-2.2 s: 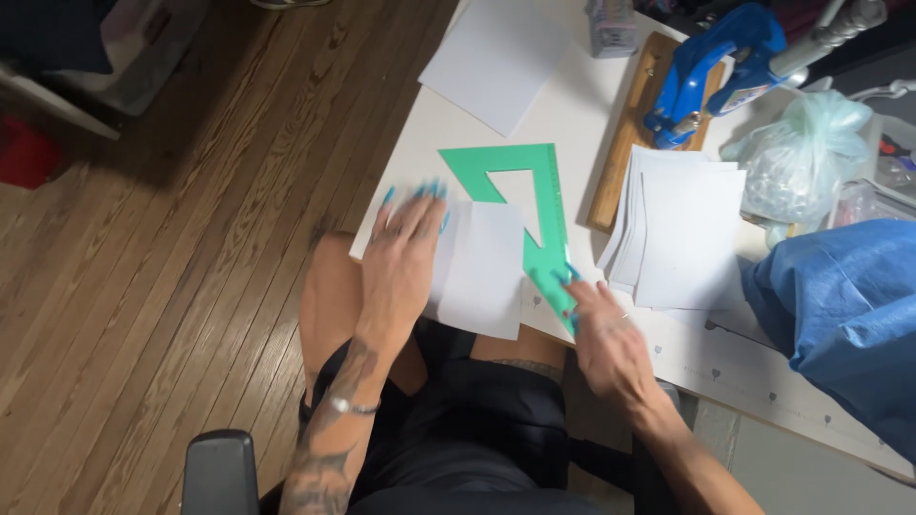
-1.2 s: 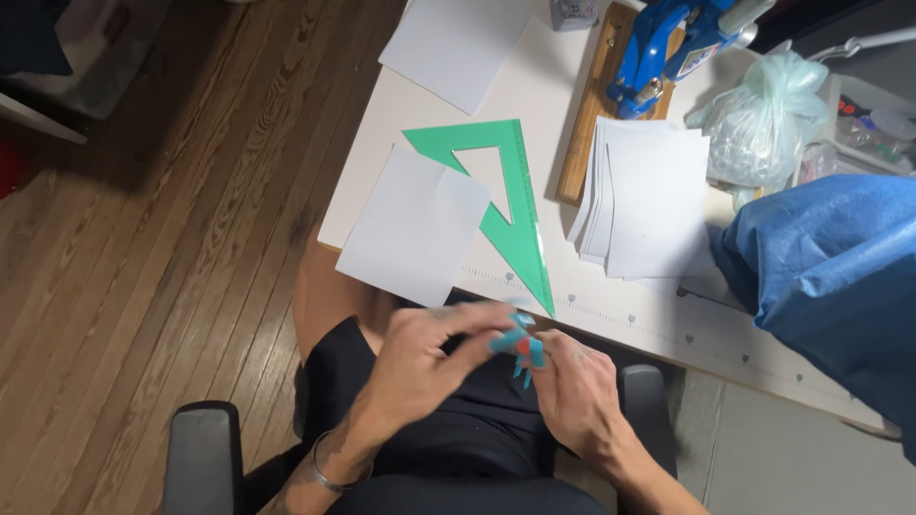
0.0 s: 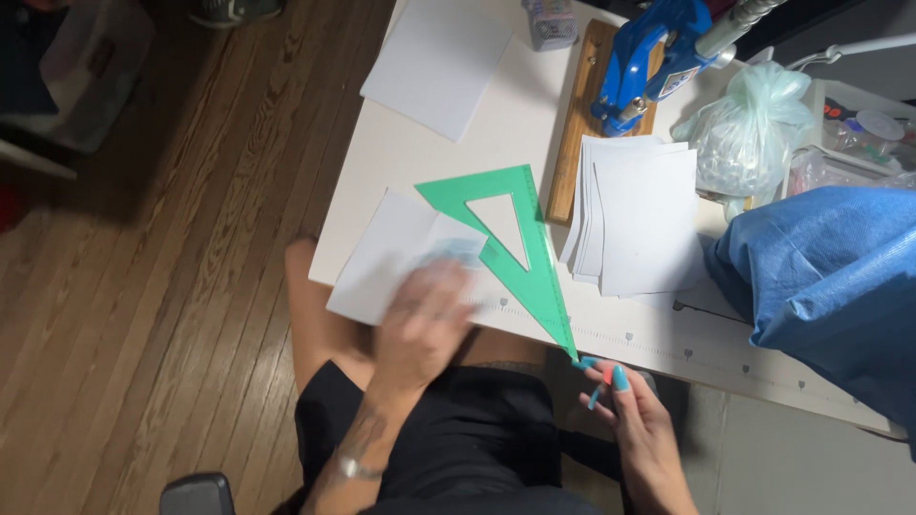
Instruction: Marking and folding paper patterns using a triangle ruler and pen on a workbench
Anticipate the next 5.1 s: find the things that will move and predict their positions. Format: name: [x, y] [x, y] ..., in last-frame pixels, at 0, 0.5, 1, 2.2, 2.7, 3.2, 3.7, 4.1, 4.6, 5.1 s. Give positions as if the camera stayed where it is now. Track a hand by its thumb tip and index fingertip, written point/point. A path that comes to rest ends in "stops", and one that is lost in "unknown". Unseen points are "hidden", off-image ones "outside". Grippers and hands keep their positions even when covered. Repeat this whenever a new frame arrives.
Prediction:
green triangle ruler: [510, 233] [508, 235] [522, 214] [583, 199] [536, 261] [507, 318] [489, 328] [481, 300] [477, 300] [480, 292]
creased white paper sheet: [404, 257] [398, 264] [388, 249] [426, 224] [421, 198] [426, 219] [448, 184] [445, 174] stops
small red pen: [607, 376] hidden hidden [731, 333] [688, 348] hidden hidden hidden [639, 316] [506, 243]
left hand: [482, 311]/[471, 271] [355, 283]/[357, 248] [389, 292]/[387, 256] [372, 226]/[393, 195] [387, 204]/[400, 153] [414, 270]/[448, 216] [428, 216]/[461, 160] [427, 251]/[416, 199] [434, 336]/[466, 302] [446, 333]/[474, 297]
right hand: [619, 374]/[592, 365] [586, 350]/[570, 368] [629, 342]/[606, 349] [740, 336]/[721, 346] [702, 346]/[685, 364] [685, 361]/[674, 389] [651, 348]/[656, 377] [631, 322]/[627, 348] [643, 312]/[632, 315] [510, 239]/[513, 257]

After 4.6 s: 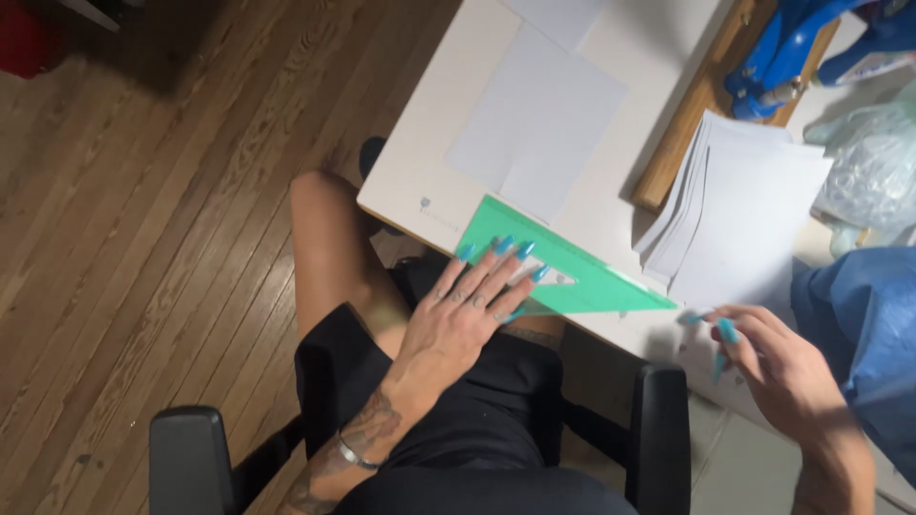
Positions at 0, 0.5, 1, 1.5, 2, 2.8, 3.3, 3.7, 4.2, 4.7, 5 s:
small red pen: [716, 333] [601, 218] [527, 179] [526, 181] [525, 185] [519, 198] [516, 197] [514, 201] [531, 193] stops
right hand: [725, 330]/[706, 329] [611, 214]/[602, 235] [549, 182]/[556, 200] [550, 183]/[557, 200] [549, 185]/[549, 201] [539, 195]/[562, 208] [531, 195]/[561, 204] [529, 198]/[562, 206] [547, 194]/[556, 219] [551, 201]/[577, 214] [546, 193]/[574, 215]

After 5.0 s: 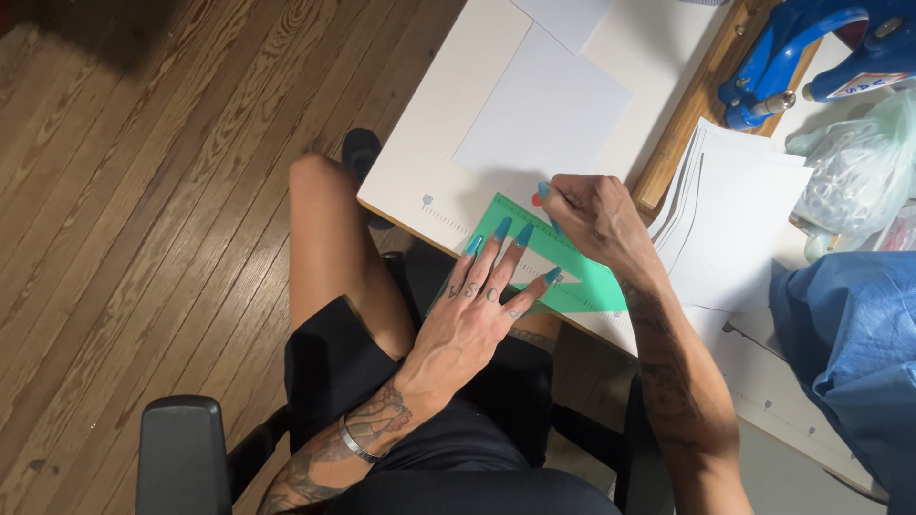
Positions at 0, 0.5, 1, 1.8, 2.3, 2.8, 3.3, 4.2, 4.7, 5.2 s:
green triangle ruler: [547, 266] [549, 265] [548, 265] [545, 266] [538, 265] [534, 258] [534, 251] [532, 262] [524, 259] [522, 261]
small red pen: [538, 199] [534, 201] [532, 204] [525, 204] [552, 184] [533, 181] [528, 178] [525, 174] [486, 179] [482, 185]
left hand: [500, 299]/[553, 272] [504, 299]/[557, 272] [503, 303]/[555, 274] [501, 305]/[549, 274] [480, 298]/[545, 271] [479, 291]/[532, 268] [477, 287]/[533, 264] [477, 295]/[536, 264] [484, 291]/[529, 263] [484, 293]/[527, 265]
right hand: [552, 196]/[580, 219] [556, 201]/[581, 217] [549, 203]/[581, 218] [533, 205]/[570, 216] [562, 179]/[587, 214] [555, 179]/[577, 204] [552, 177]/[573, 198] [544, 170]/[561, 202] [495, 175]/[508, 206] [491, 180]/[522, 194]

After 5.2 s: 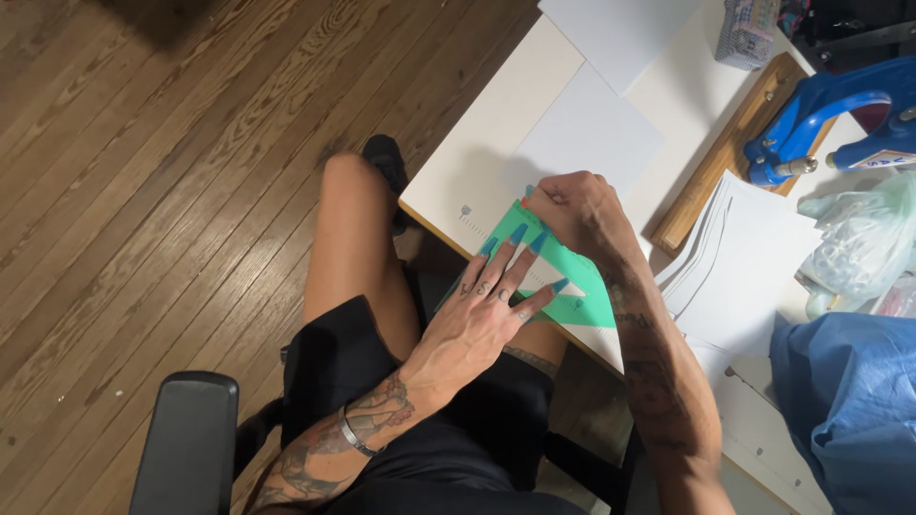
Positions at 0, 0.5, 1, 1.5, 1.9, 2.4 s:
green triangle ruler: [554, 279] [553, 278] [554, 277] [557, 280] [557, 282] [568, 296]
small red pen: [525, 202] [526, 200] [529, 197] [529, 200] [529, 200] [700, 291]
left hand: [512, 306]/[559, 283] [516, 306]/[565, 279] [510, 303]/[556, 284] [513, 305]/[566, 280] [516, 307]/[568, 282] [501, 319]/[579, 302]
right hand: [533, 198]/[564, 215] [530, 198]/[571, 210] [536, 196]/[547, 225] [535, 197]/[569, 211] [539, 192]/[544, 223] [710, 297]/[701, 314]

